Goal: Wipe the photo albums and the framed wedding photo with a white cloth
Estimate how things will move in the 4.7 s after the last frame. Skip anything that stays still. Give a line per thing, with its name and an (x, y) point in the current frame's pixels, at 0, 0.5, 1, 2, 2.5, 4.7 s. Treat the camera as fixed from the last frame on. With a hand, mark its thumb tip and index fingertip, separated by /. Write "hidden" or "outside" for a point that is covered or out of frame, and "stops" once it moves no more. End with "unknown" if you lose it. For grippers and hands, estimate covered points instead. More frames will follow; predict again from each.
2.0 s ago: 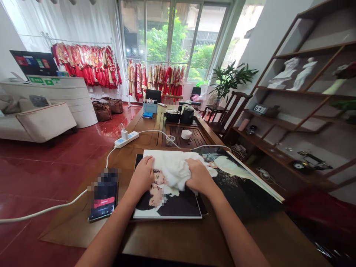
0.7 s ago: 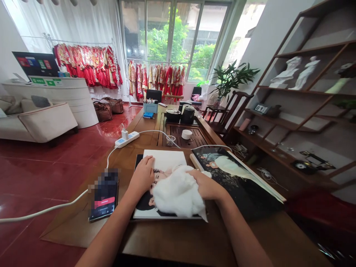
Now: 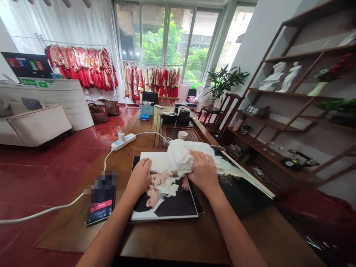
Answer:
white cloth: (180, 157) (207, 163) (221, 170) stops
white framed wedding photo with yellow stand: (164, 186) (164, 186) (164, 186) (165, 181) (168, 175) (163, 180)
left hand: (147, 170)/(152, 161) (147, 170)/(153, 161) (146, 169)/(150, 160) (142, 165)/(142, 154) (145, 159)/(139, 148) (139, 161)/(138, 165)
right hand: (191, 167)/(187, 152) (214, 172)/(214, 162) (185, 172)/(187, 169) (182, 164)/(181, 165) (187, 157)/(186, 160) (166, 203)/(158, 196)

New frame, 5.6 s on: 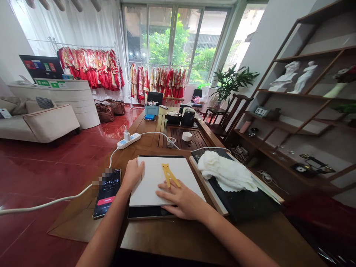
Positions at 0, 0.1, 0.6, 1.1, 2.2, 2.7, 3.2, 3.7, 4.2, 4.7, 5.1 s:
white cloth: (225, 171) (225, 171) (225, 171) (225, 171) (213, 165) (190, 157) (179, 164) (185, 182) (187, 175) (185, 183) (183, 165)
left hand: (145, 162)/(145, 163) (144, 163)/(145, 163) (144, 161)/(144, 163) (143, 161)/(143, 162) (163, 177)/(164, 164) (167, 179)/(167, 163) (171, 183)/(168, 162) stops
right hand: (165, 208)/(156, 195) (165, 208)/(157, 195) (167, 209)/(157, 195) (167, 225)/(155, 207) (219, 173)/(217, 161) (201, 166)/(196, 155) (191, 174)/(182, 163) (195, 186)/(193, 184) (198, 181)/(194, 180) (197, 186)/(192, 184) (190, 168)/(187, 166)

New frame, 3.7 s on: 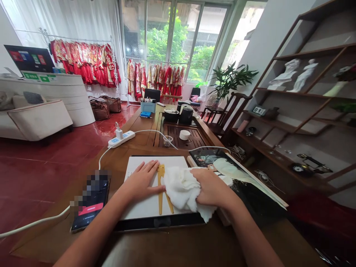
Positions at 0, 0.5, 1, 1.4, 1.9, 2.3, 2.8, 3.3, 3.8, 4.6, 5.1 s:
white cloth: (182, 188) (185, 179) (183, 189) (180, 168) (178, 175) (181, 176) (172, 162) (172, 166) (173, 170) (170, 166) (160, 190)
right hand: (194, 193)/(191, 190) (197, 187)/(193, 185) (197, 192)/(191, 190) (188, 171)/(185, 168) (185, 176)/(185, 172) (186, 177)/(185, 171) (181, 172)/(176, 163) unknown

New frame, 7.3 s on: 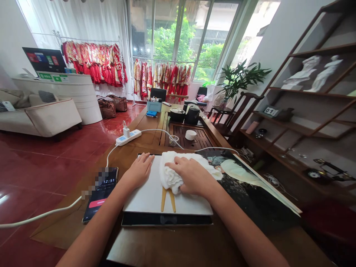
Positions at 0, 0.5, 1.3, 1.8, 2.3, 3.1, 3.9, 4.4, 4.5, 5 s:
white cloth: (175, 171) (171, 184) (179, 164) (179, 171) (180, 172) (175, 181) (175, 193) (186, 174) (184, 181) (181, 182)
right hand: (181, 184)/(167, 168) (176, 196)/(161, 179) (176, 178)/(170, 155) (181, 193)/(165, 171) (188, 190)/(172, 170) (186, 204)/(166, 181) (188, 216)/(164, 192) (194, 193)/(178, 171) (193, 202)/(174, 178) (192, 204)/(172, 181)

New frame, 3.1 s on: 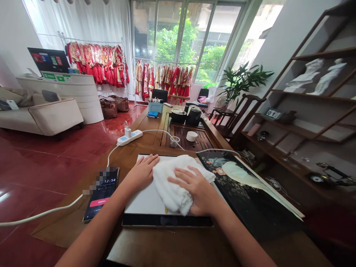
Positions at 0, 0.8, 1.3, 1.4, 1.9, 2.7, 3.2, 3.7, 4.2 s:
white cloth: (177, 182) (176, 194) (188, 175) (185, 182) (182, 184) (179, 184) (180, 187) (186, 176) (172, 199)
right hand: (187, 205)/(168, 181) (190, 218)/(165, 193) (195, 195)/(180, 172) (194, 203)/(176, 179) (193, 206)/(174, 182) (191, 205)/(172, 180) (192, 213)/(169, 185) (194, 194)/(179, 170) (189, 228)/(164, 199)

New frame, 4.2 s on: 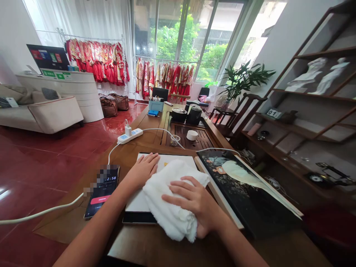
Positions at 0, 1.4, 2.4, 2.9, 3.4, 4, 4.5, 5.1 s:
white cloth: (172, 197) (188, 179) (178, 193) (191, 176) (176, 192) (177, 193) (191, 175) (180, 186)
right hand: (189, 226)/(164, 197) (194, 198)/(178, 173) (191, 216)/(168, 189) (196, 195)/(182, 171) (188, 214)/(168, 188) (188, 215)/(167, 189) (194, 193)/(181, 168) (190, 207)/(172, 179)

